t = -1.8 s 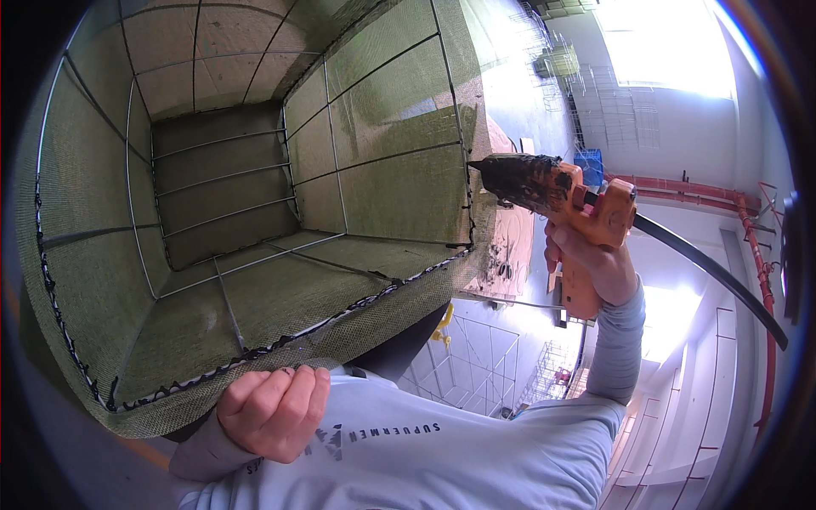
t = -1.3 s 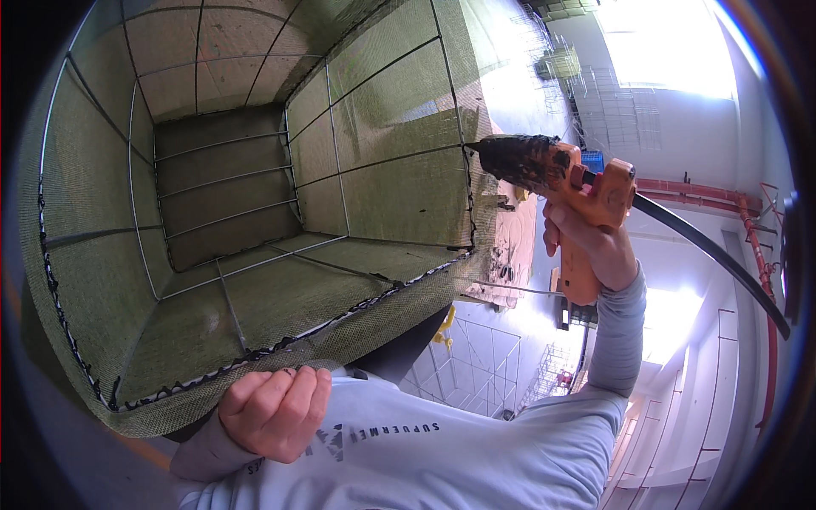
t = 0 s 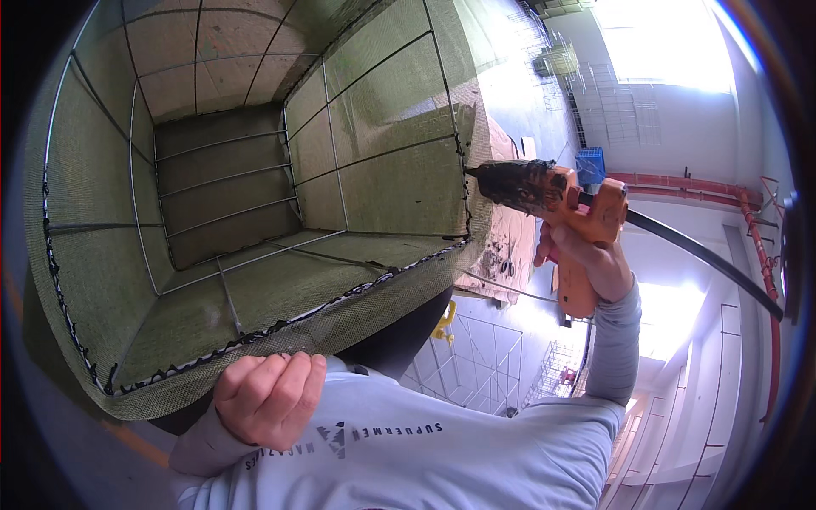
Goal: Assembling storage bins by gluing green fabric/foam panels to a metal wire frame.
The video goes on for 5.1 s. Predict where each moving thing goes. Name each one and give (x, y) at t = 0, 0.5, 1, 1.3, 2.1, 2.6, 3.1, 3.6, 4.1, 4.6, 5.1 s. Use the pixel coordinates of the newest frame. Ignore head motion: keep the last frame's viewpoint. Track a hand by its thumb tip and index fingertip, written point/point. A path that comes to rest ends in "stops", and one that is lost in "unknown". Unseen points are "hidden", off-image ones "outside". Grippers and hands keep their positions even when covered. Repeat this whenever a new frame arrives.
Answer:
green fabric-covered wire-frame bin: (252, 191) (257, 190) (257, 190) (257, 190) (262, 191) (263, 193) (264, 193) (268, 194) (264, 199) (228, 213) (207, 217)
orange hot glue gun: (570, 207) (573, 208) (572, 200) (570, 200) (572, 222) (572, 235) (573, 239) (572, 261) (571, 264) (570, 260) (448, 314)
right hand: (557, 228)/(545, 228) (558, 232)/(547, 228) (556, 222)/(546, 221) (556, 222)/(547, 221) (557, 248)/(547, 244) (558, 263)/(548, 258) (559, 266)/(547, 260) (561, 289)/(555, 286) (557, 294)/(553, 289) (600, 303)/(543, 277) (510, 389)/(435, 356)

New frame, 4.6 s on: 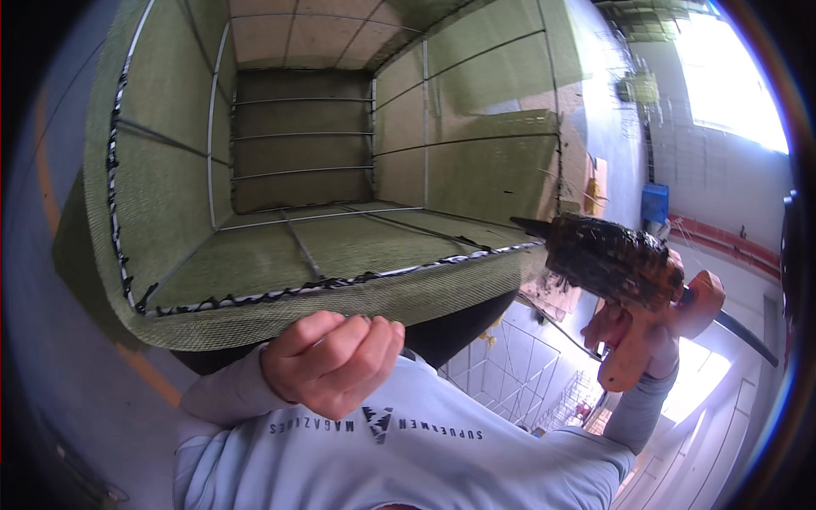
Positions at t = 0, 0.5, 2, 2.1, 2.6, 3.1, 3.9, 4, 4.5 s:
green fabric-covered wire-frame bin: (319, 159) (297, 159) (312, 152) (311, 152) (306, 153) (299, 167) (290, 174) (288, 173) (383, 143)
orange hot glue gun: (637, 280) (546, 301) (560, 289) (566, 290) (566, 287) (546, 265) (559, 265) (558, 266) (636, 256)
left hand: (378, 334)/(390, 328) (380, 347)/(385, 339) (371, 327)/(383, 319) (374, 325)/(388, 321) (376, 333)/(389, 327) (382, 349)/(396, 343) (378, 355)/(393, 348) (375, 354)/(388, 343) (345, 313)/(360, 311)
right hand: (656, 329)/(609, 292) (582, 388)/(512, 344) (594, 348)/(530, 317) (598, 351)/(537, 321) (592, 347)/(535, 306) (592, 298)/(522, 274) (589, 325)/(540, 215) (596, 325)/(549, 220) (659, 291)/(621, 252)

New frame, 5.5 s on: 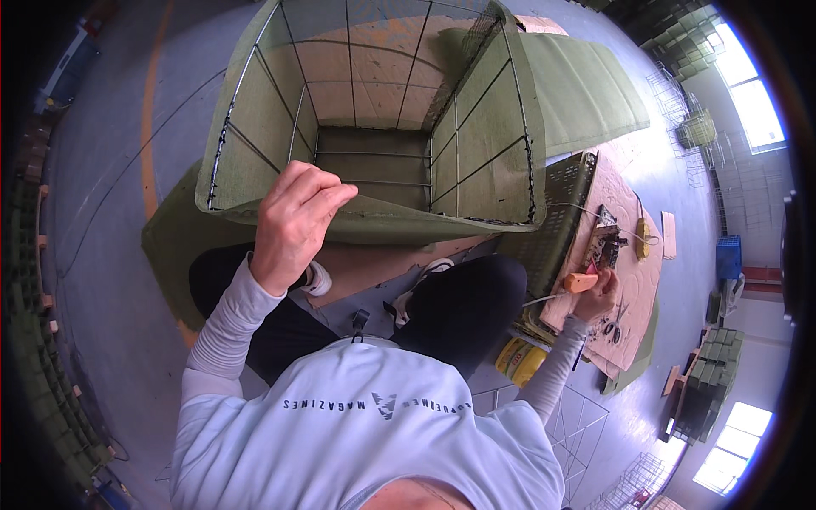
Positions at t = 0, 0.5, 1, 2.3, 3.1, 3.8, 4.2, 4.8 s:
green fabric-covered wire-frame bin: (376, 134) (405, 138) (405, 138) (366, 141) (366, 146) (371, 138) (376, 134) (376, 134)
left hand: (342, 206)/(350, 191) (364, 271)/(363, 262) (376, 276)/(381, 270) (371, 226)/(373, 207) (366, 236)/(335, 177) (371, 227)/(351, 173) (291, 248)/(268, 170) (282, 278)/(302, 189)
right hand: (601, 273)/(601, 275) (582, 366)/(572, 373) (525, 387)/(514, 396) (374, 244)/(393, 202) (385, 229)/(431, 192) (351, 243)/(372, 194) (429, 230)/(461, 176) (400, 212)/(429, 153)

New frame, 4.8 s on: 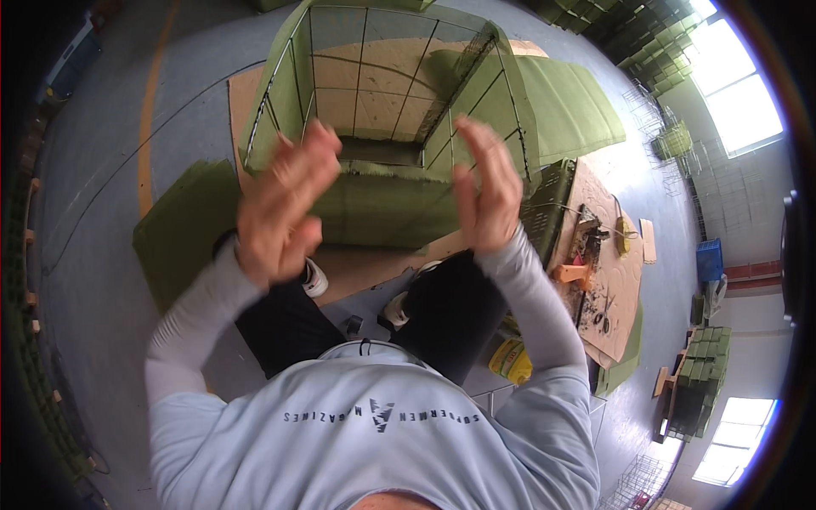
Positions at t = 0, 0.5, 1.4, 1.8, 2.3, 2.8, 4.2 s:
left hand: (330, 211)/(348, 143) (408, 237)/(399, 240) (408, 276)/(405, 271) (498, 312)/(505, 245) (453, 316)/(466, 205) (370, 224)/(348, 152) (367, 203)/(336, 167)
right hand: (426, 172)/(445, 131) (592, 304)/(604, 302) (503, 382)/(497, 397) (525, 283)/(536, 250) (523, 241)/(483, 152) (406, 206)/(437, 168) (377, 213)/(420, 186)

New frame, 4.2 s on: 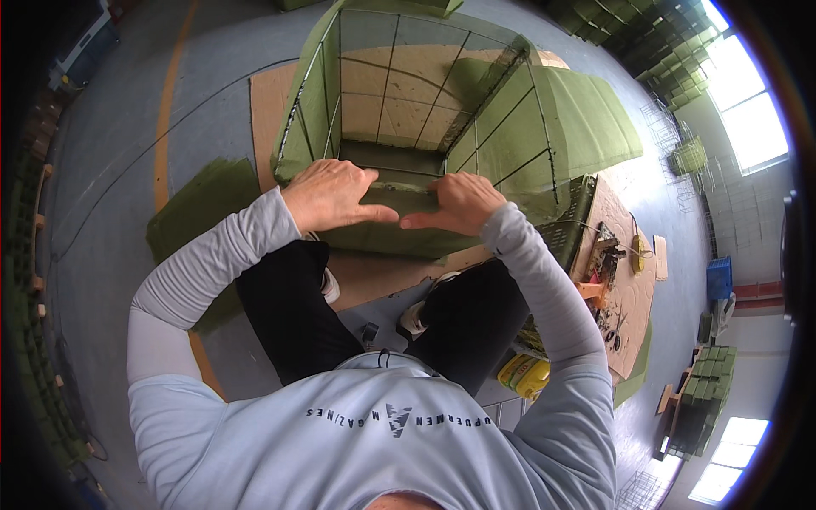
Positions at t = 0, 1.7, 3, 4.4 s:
green fabric-covered wire-frame bin: (408, 138) (450, 168) stops
left hand: (395, 217)/(362, 178) (462, 281)/(442, 271) (423, 256)/(425, 205) (413, 225)/(422, 204)
right hand: (404, 228)/(445, 201) (456, 308)/(470, 255) (380, 283)/(427, 217) (419, 252)/(436, 238)

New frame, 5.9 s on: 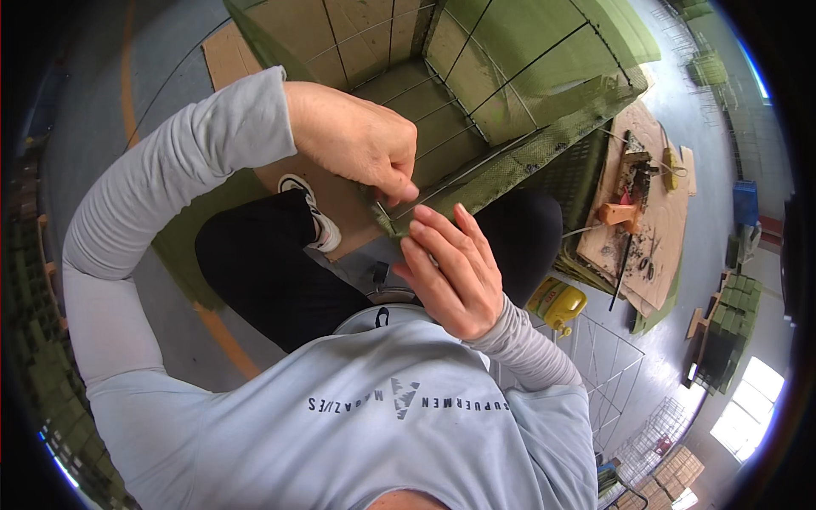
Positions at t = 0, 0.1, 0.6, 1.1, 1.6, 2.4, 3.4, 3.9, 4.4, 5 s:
green fabric-covered wire-frame bin: (433, 96) (439, 103) (448, 120) (443, 118) (446, 116) (439, 101) (436, 98) (425, 97) (422, 90) (416, 83)
left hand: (402, 195)/(372, 189) (407, 206)/(369, 199) (385, 238)/(351, 219) (382, 237)/(356, 228) (402, 240)/(383, 234) (398, 240)/(419, 224) (395, 237)/(418, 225) (379, 232)/(387, 221) (391, 242)/(377, 227) (397, 273)/(382, 214)
right hand: (409, 265)/(411, 239) (420, 259)/(423, 236) (424, 261)/(417, 238) (423, 260)/(419, 237) (428, 263)/(422, 236) (422, 265)/(426, 236) (400, 264)/(401, 239) stops

